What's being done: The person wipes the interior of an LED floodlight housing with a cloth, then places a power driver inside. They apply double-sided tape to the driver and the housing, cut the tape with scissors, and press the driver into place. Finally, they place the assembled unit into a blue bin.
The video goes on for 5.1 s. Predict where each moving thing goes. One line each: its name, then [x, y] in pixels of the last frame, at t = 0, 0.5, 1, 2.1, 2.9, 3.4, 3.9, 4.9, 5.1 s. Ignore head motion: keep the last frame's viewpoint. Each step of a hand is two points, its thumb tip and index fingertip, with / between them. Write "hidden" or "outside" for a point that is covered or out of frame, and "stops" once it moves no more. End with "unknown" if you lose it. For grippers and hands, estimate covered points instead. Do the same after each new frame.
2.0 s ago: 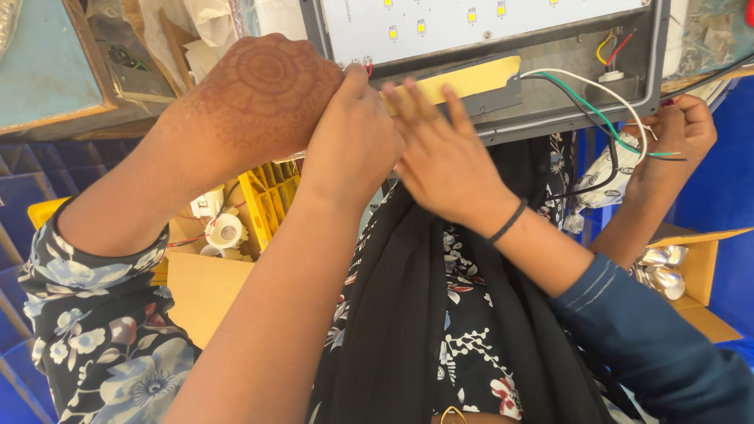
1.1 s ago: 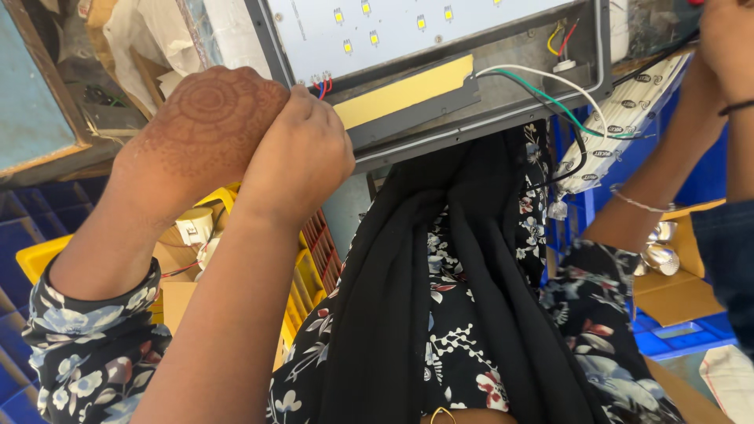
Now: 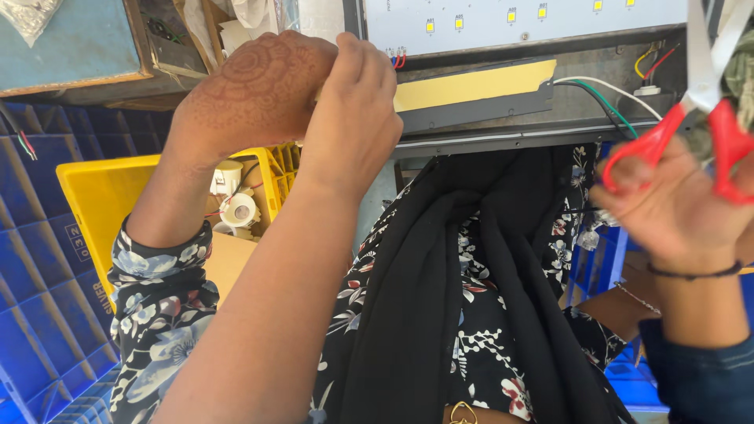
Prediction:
left hand: [361, 121]/[356, 98] [361, 100]/[353, 82] [367, 101]/[357, 85] [375, 112]/[362, 116] [463, 160]/[484, 123] [380, 185]/[409, 115] [318, 149]/[325, 97] [376, 143]/[375, 121] [351, 96]/[360, 59]
right hand: [739, 144]/[682, 158] [484, 260]/[457, 247] [428, 229]/[411, 222] [459, 260]/[456, 232] [556, 146]/[580, 133] [555, 116]/[590, 122] [528, 105]/[571, 114] stops

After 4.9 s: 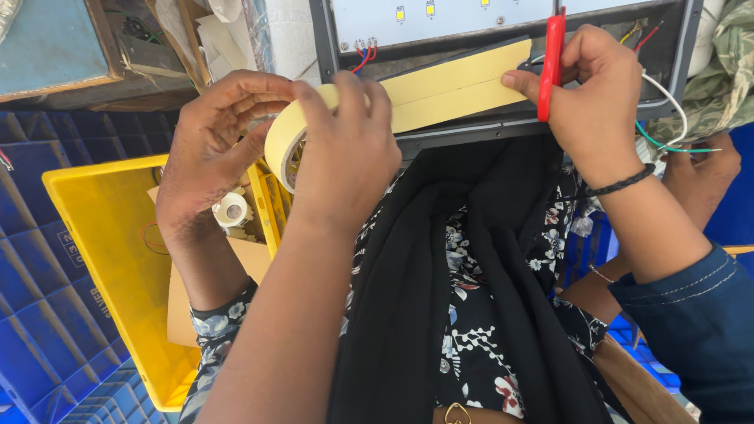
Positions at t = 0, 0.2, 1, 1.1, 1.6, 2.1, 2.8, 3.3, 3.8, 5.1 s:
black LED power driver: [450, 88] [450, 88] [450, 88] [450, 88] [450, 88] [450, 88] [450, 88] [450, 88] [450, 88] [463, 64]
yellow tape backing strip: [454, 73] [454, 73] [454, 73] [454, 73] [454, 73] [454, 73] [454, 73] [454, 73] [454, 73] [475, 49]
yellow tape backing strip: [457, 102] [457, 102] [457, 102] [457, 102] [457, 102] [457, 102] [457, 102] [457, 102] [457, 102] [479, 75]
left hand: [359, 142]/[357, 119] [320, 100]/[327, 59] [285, 113]/[291, 86] [288, 111]/[294, 84] [282, 110]/[287, 83] unknown
right hand: [519, 82]/[565, 88] [519, 87]/[565, 91] [516, 86]/[564, 90] [519, 82]/[570, 92] [461, 264]/[460, 264] [430, 245]/[436, 247] [475, 252]/[457, 233] [739, 138]/outside [632, 140]/[641, 113] [523, 85]/[522, 6]

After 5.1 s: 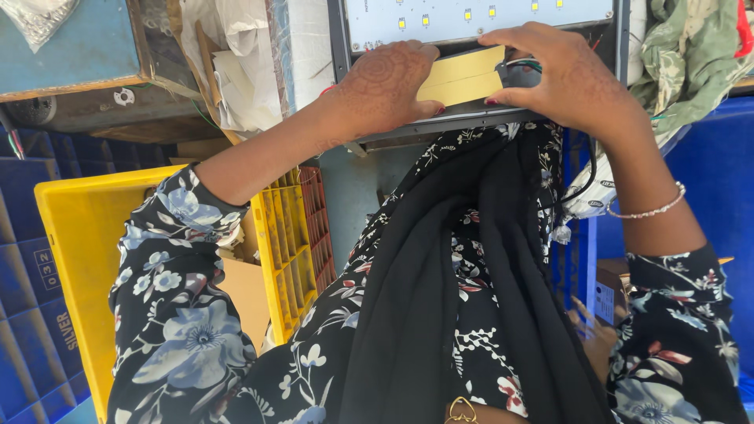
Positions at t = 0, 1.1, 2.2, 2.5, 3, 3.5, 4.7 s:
black LED power driver: [448, 80] [578, 5] [469, 181] [476, 199] [469, 197] [469, 199] [457, 197]
yellow tape backing strip: [457, 68] outside [461, 193] [481, 202] [474, 201] [475, 204] [468, 200]
yellow tape backing strip: [459, 91] hidden [476, 169] [505, 199] [499, 198] [499, 200] [487, 196]
left hand: [436, 110]/[423, 67] [495, 74]/outside [450, 217]/[457, 158] [465, 217]/[477, 155] [464, 218]/[473, 155] [464, 221]/[475, 161] [458, 218]/[464, 146]
right hand: [494, 102]/[489, 42] [618, 31]/outside [532, 266]/[495, 174] [476, 164]/[454, 133] [462, 151]/[446, 134] [457, 143]/[451, 138] [462, 156]/[462, 138]

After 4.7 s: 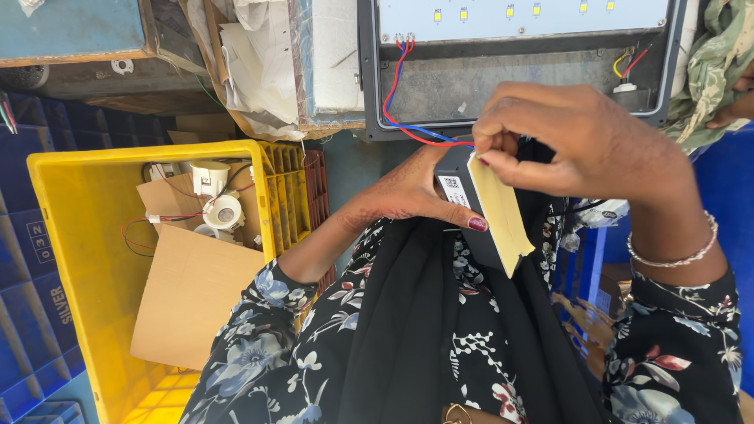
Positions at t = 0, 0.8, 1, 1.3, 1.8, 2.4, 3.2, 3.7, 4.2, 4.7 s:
black LED power driver: [481, 210] [478, 207] [478, 208] [479, 208] [464, 178] [412, 114] [429, 135] [445, 148] [461, 185] [460, 177]
yellow tape backing strip: [492, 214] [490, 211] [490, 210] [489, 215] [508, 190] [650, 254] hidden hidden hidden hidden
yellow tape backing strip: [510, 210] [508, 206] [506, 206] [510, 215] [480, 147] [426, 88] [447, 111] [466, 130] [491, 175] [491, 164]
left hand: [474, 228]/[485, 151] [472, 222]/[488, 147] [474, 223]/[484, 150] [472, 225]/[490, 154] [455, 202]/[466, 124] [393, 135]/[383, 60] [409, 150]/[408, 83] [427, 172]/[425, 87] [453, 210]/[470, 134] [455, 202]/[470, 130]
right hand: [490, 166]/[493, 147] [484, 155]/[489, 136] [484, 155]/[485, 134] [482, 154]/[491, 143] [553, 181]/[574, 179] [673, 191]/[689, 172] [526, 201]/[519, 183] [516, 180]/[522, 168] [482, 128]/[483, 104] [480, 125]/[489, 114]

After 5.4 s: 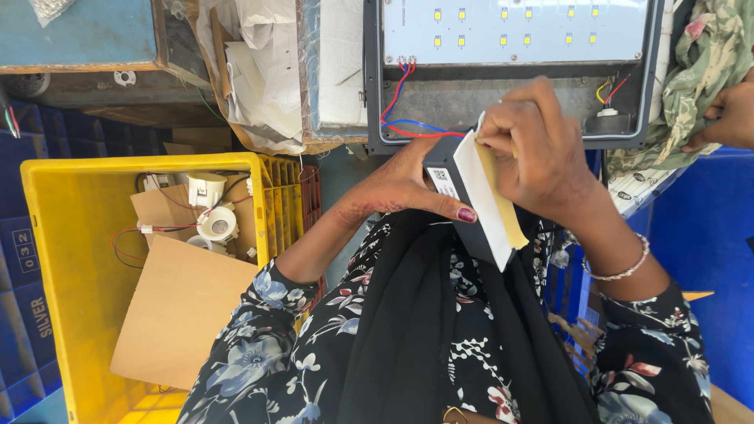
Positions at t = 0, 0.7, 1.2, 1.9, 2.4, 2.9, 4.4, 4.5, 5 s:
black LED power driver: [471, 198] [469, 203] [466, 195] [478, 183] [480, 159] [492, 54] [564, 98] [571, 95] [545, 94]
yellow tape backing strip: [504, 206] [501, 201] [500, 200] [507, 169] [516, 132] outside [280, 38] stops
left hand: [468, 221]/[484, 149] [464, 227]/[486, 154] [459, 220]/[475, 151] [474, 206]/[490, 130] [478, 183]/[477, 85] [408, 47]/[438, 12] [530, 108]/[535, 91] [527, 107]/[543, 92] [458, 152]/[443, 107]
right hand: [487, 129]/[491, 121] [489, 144]/[492, 130] [491, 152]/[504, 145] [505, 128]/[510, 105] [549, 123]/[556, 116] [675, 147]/[711, 121] [578, 143]/[636, 153] [597, 115]/[617, 122] [578, 120]/[605, 72]

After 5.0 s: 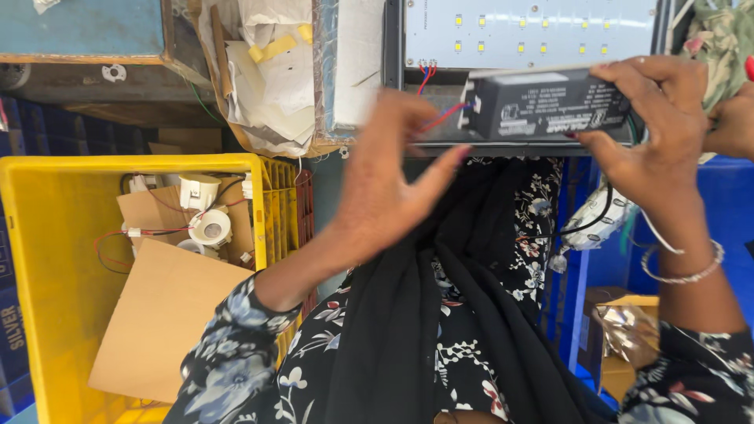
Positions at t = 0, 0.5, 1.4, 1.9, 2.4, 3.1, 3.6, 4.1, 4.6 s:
black LED power driver: [545, 105] [515, 102] [510, 108] [510, 110] [512, 113] [511, 114] [510, 113] [506, 110] [502, 115]
left hand: [467, 159]/[452, 115] [390, 118]/[392, 106] [429, 132]/[423, 89] [469, 143]/[478, 76] [465, 143]/[475, 84] [464, 144]/[474, 86] [465, 145]/[472, 87] [458, 143]/[468, 84] [448, 138]/[464, 93]
right hand: [577, 131]/[604, 85] [543, 139]/[545, 79] [536, 142]/[535, 86] [535, 142]/[534, 88] [533, 145]/[537, 92] [539, 147]/[537, 90] [538, 144]/[535, 88] [535, 140]/[534, 83] [532, 142]/[531, 95]

